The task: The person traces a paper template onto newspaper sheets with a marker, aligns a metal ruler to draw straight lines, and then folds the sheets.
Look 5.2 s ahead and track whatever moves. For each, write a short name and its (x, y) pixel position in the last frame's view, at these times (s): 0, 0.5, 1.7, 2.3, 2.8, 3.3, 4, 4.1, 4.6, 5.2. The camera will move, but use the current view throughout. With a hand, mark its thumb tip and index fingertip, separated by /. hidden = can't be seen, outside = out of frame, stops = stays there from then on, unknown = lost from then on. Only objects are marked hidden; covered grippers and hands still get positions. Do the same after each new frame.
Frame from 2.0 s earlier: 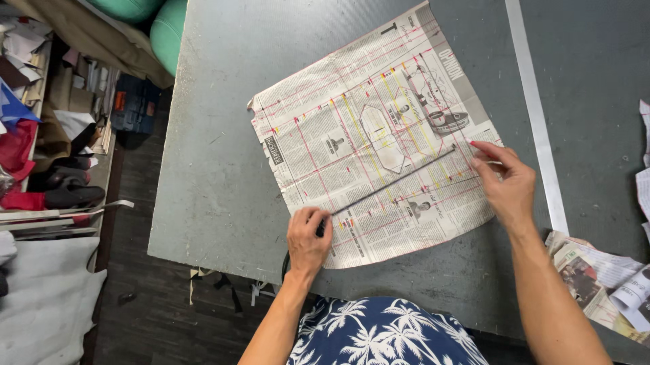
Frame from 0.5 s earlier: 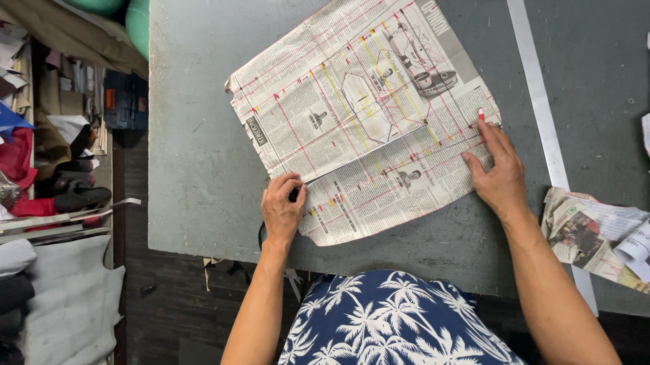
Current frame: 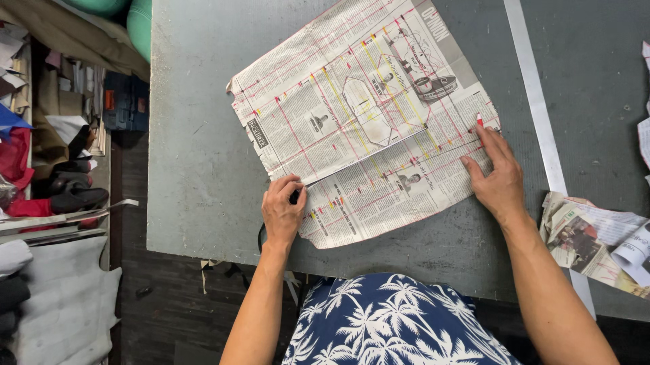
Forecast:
red marker: (479, 122) (475, 120) (434, 139) (459, 140) stops
right hand: (463, 161)/(478, 126) (461, 158)/(474, 123) (398, 183)/(434, 139) (415, 199)/(457, 143) stops

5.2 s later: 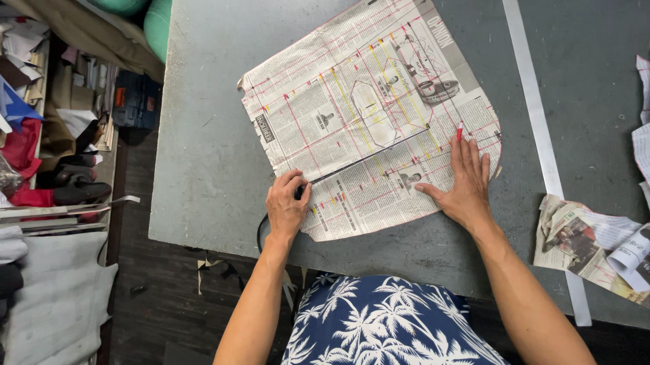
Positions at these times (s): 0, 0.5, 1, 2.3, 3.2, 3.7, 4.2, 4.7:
black tape measure: (299, 192) (300, 192) (298, 191) (298, 188) (259, 132) (260, 93) stops
red marker: (459, 133) (459, 131) (437, 128) (395, 146) (407, 127) (413, 105) (405, 92) (407, 96)
left hand: (308, 185)/(304, 184) (309, 185)/(305, 184) (307, 183)/(303, 183) (306, 181)/(302, 181) (271, 126)/(266, 124) (269, 87)/(265, 87) stops
right hand: (415, 189)/(456, 137) (417, 189)/(457, 136) (423, 162)/(436, 133) (403, 154)/(396, 145) (414, 139)/(407, 123) (420, 115)/(414, 101) (412, 102)/(407, 88) (413, 105)/(409, 92)

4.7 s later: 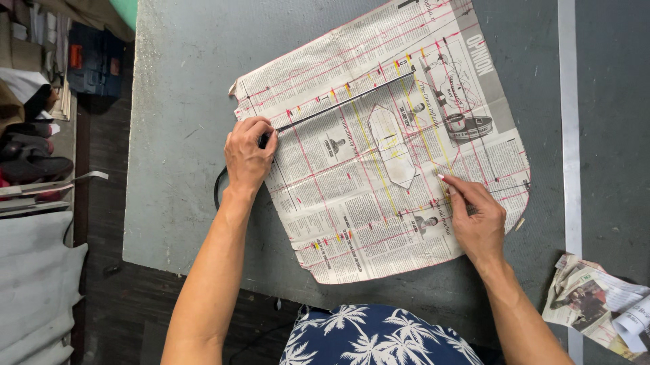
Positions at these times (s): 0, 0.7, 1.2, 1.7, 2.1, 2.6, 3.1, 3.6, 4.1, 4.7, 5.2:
black tape measure: (264, 139) (261, 132) (259, 131) (258, 130) (259, 131) (258, 131) (255, 136) (213, 205) (212, 243) stops
red marker: (444, 178) (388, 106) (357, 98) (376, 85) (370, 85) (370, 87) (364, 90) (538, 295) outside outside (437, 319)
long metal ruler: (571, 132) (571, 132) (571, 132) (571, 132) (571, 132) (571, 132) (571, 132) (571, 132) (542, 148) (500, 149) (358, 134)
hexagonal paper template: (392, 147) (392, 147) (392, 147) (392, 147) (392, 147) (392, 147) (392, 147) (392, 147) (392, 147) (367, 160) (345, 185)
left hand: (275, 133)/(270, 133) (273, 127)/(267, 127) (270, 124)/(265, 126) (270, 124)/(264, 124) (270, 124)/(265, 124) (269, 123)/(263, 123) (267, 129)/(261, 129) (224, 189)/(217, 189) (256, 206)/(229, 189) (376, 205)/(377, 172) (353, 191)/(350, 170)
right hand: (450, 190)/(447, 175) (395, 117)/(389, 99) (368, 108)/(360, 92) (384, 97)/(379, 85) (378, 95)/(371, 85) (376, 92)/(371, 86) (377, 98)/(371, 85) (551, 314)/(542, 305) outside (501, 355)/outside (412, 336)/(428, 319)

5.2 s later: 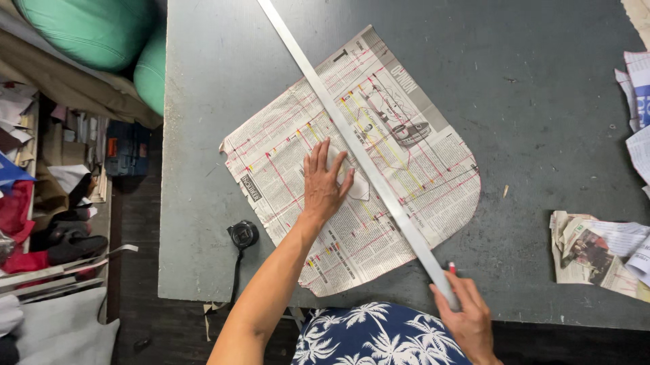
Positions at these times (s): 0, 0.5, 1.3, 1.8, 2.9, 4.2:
red marker: (452, 270) (419, 251) (409, 246) (417, 255) (416, 241) (413, 226)
long metal ruler: (355, 147) (347, 159) (344, 154) stops
hexagonal paper template: (347, 177) (332, 196) stops
left hand: (351, 171)/(345, 153) (344, 165)/(327, 135) (346, 168)/(325, 138) (345, 168)/(322, 138) (350, 172)/(312, 125) (350, 175)/(310, 124)
right hand: (433, 292)/(444, 272) (402, 283)/(408, 248) (405, 274)/(396, 249) (415, 284)/(406, 259) (412, 268)/(404, 243) (405, 245)/(405, 220)

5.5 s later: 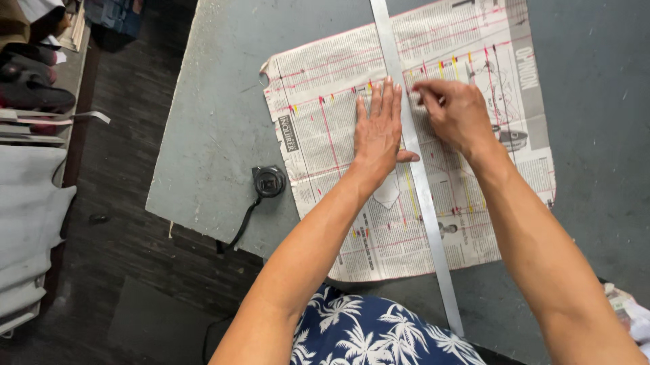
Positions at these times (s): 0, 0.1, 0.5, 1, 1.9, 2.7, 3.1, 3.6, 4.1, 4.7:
red marker: (419, 98) (412, 76) (429, 157) (456, 271) (554, 313) (568, 295) (515, 277) (511, 271) stops
long metal ruler: (413, 152) (414, 155) (415, 160) (409, 154) (486, 163) (626, 250) stops
hexagonal paper template: (385, 187) (385, 187) (385, 187) (385, 187) (411, 168) (408, 187) (430, 177) stops
left hand: (417, 163)/(395, 84) (417, 164)/(395, 86) (417, 169)/(394, 90) (417, 180)/(394, 109) (427, 198)/(420, 164) (421, 222)/(421, 181) (445, 210)/(438, 172) (446, 208)/(437, 170) (447, 208)/(436, 171) (449, 213)/(442, 170)
right hand: (422, 91)/(414, 83) (420, 81)/(413, 74) (438, 168)/(428, 153) (450, 293)/(452, 273) (546, 326)/(545, 314) (523, 306)/(549, 291) (479, 299)/(506, 273) (476, 295)/(501, 268) stops

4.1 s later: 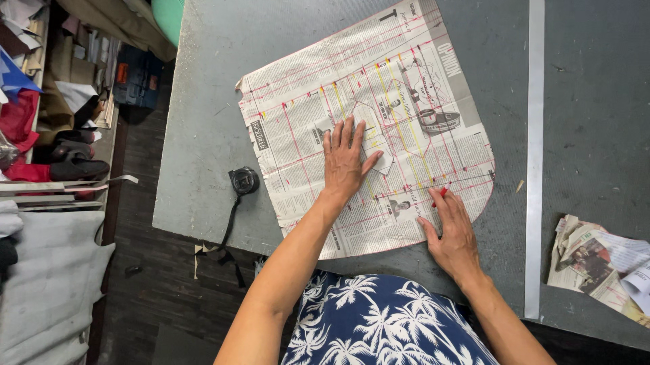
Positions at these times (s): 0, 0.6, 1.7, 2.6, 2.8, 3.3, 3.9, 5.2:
red marker: (443, 192) (442, 191) (448, 184) (448, 186) (448, 185) (447, 185) (447, 183) (383, 59)
hexagonal paper template: (372, 138) (375, 137) (409, 115) (410, 116) (410, 116) (409, 116) (409, 116) (404, 86)
left hand: (381, 154)/(361, 122) (385, 158)/(367, 121) (421, 134)/(402, 95) (423, 136)/(403, 96) (423, 136)/(402, 96) (423, 135)/(403, 95) (422, 136)/(402, 96) (418, 103)/(406, 90)
right hand: (420, 223)/(432, 190) (421, 222)/(433, 189) (426, 213)/(439, 182) (425, 214)/(439, 184) (425, 214)/(438, 183) (425, 213)/(437, 183) (425, 213)/(438, 182) (386, 55)/(382, 56)

